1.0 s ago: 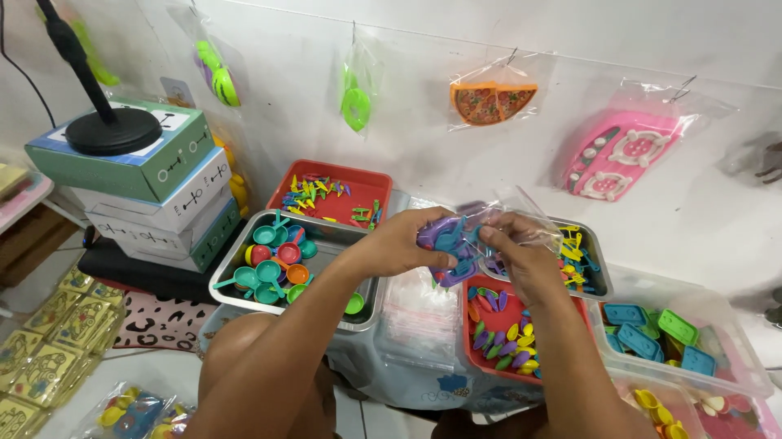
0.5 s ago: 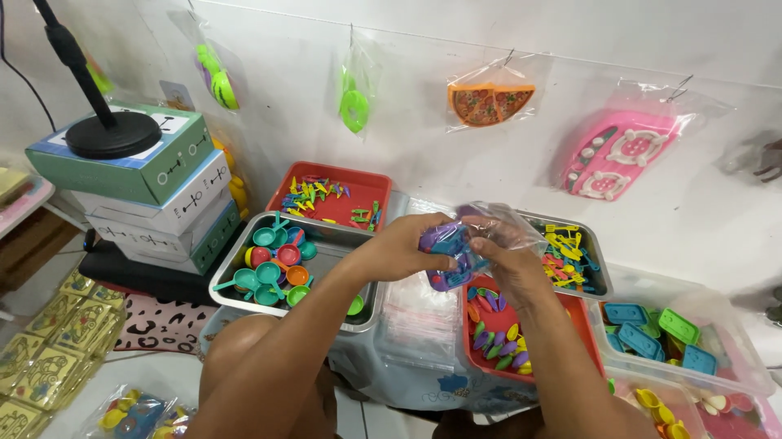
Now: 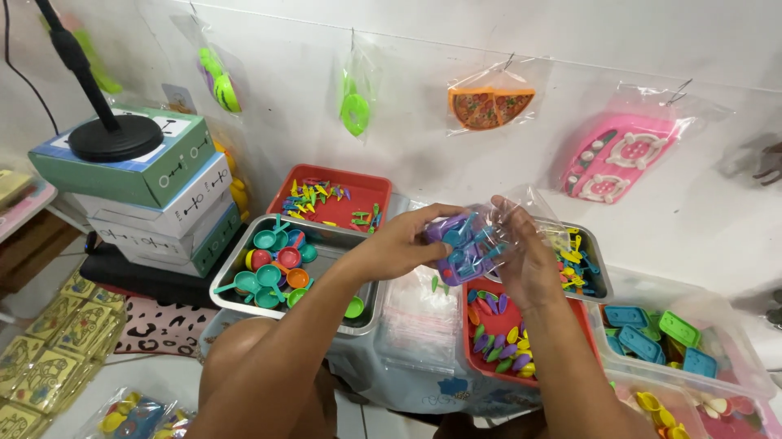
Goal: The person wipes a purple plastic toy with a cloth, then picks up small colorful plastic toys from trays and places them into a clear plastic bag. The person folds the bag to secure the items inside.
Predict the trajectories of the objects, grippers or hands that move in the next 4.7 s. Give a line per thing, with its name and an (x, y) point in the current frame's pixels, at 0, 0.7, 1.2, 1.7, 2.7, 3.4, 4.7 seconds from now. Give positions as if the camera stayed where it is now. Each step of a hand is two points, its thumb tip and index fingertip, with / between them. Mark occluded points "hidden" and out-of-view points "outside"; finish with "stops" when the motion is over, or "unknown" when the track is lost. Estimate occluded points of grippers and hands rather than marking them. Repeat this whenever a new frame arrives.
clear plastic bag: (495, 234) (482, 236) (473, 244) (430, 258) (416, 255) (425, 262) (428, 262)
purple and blue plastic toy: (466, 246) (459, 253) (459, 265) (433, 292) (406, 281) (412, 293) (420, 293)
small green toy pot: (353, 307) (353, 307) (353, 307) (353, 307) (353, 307) (491, 247) (477, 225)
left hand: (447, 248)/(464, 210) (453, 238)/(462, 221) (452, 260)/(462, 231) (434, 222)/(445, 217) (424, 223)/(432, 217) (462, 230)/(472, 218) (464, 243)/(463, 229)
right hand: (516, 217)/(497, 199) (477, 236)/(478, 224) (488, 232)/(483, 227) (451, 261)/(436, 247) (414, 224)/(422, 223) (497, 244)/(493, 230) (484, 221)/(500, 220)

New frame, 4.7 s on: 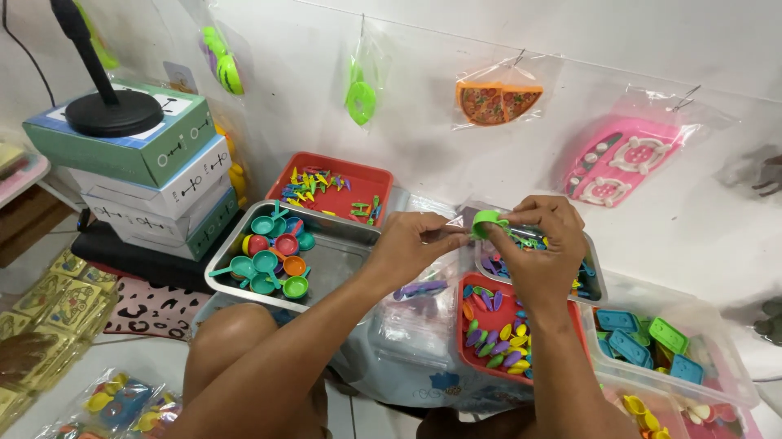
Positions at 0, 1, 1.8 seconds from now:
small green toy pot: (487, 223) (435, 218) (428, 225)
left hand: (467, 241)/(468, 227) (447, 207)/(450, 191) (440, 197)/(451, 187)
right hand: (489, 220)/(505, 220) (467, 231)/(468, 213) (463, 226)/(464, 218)

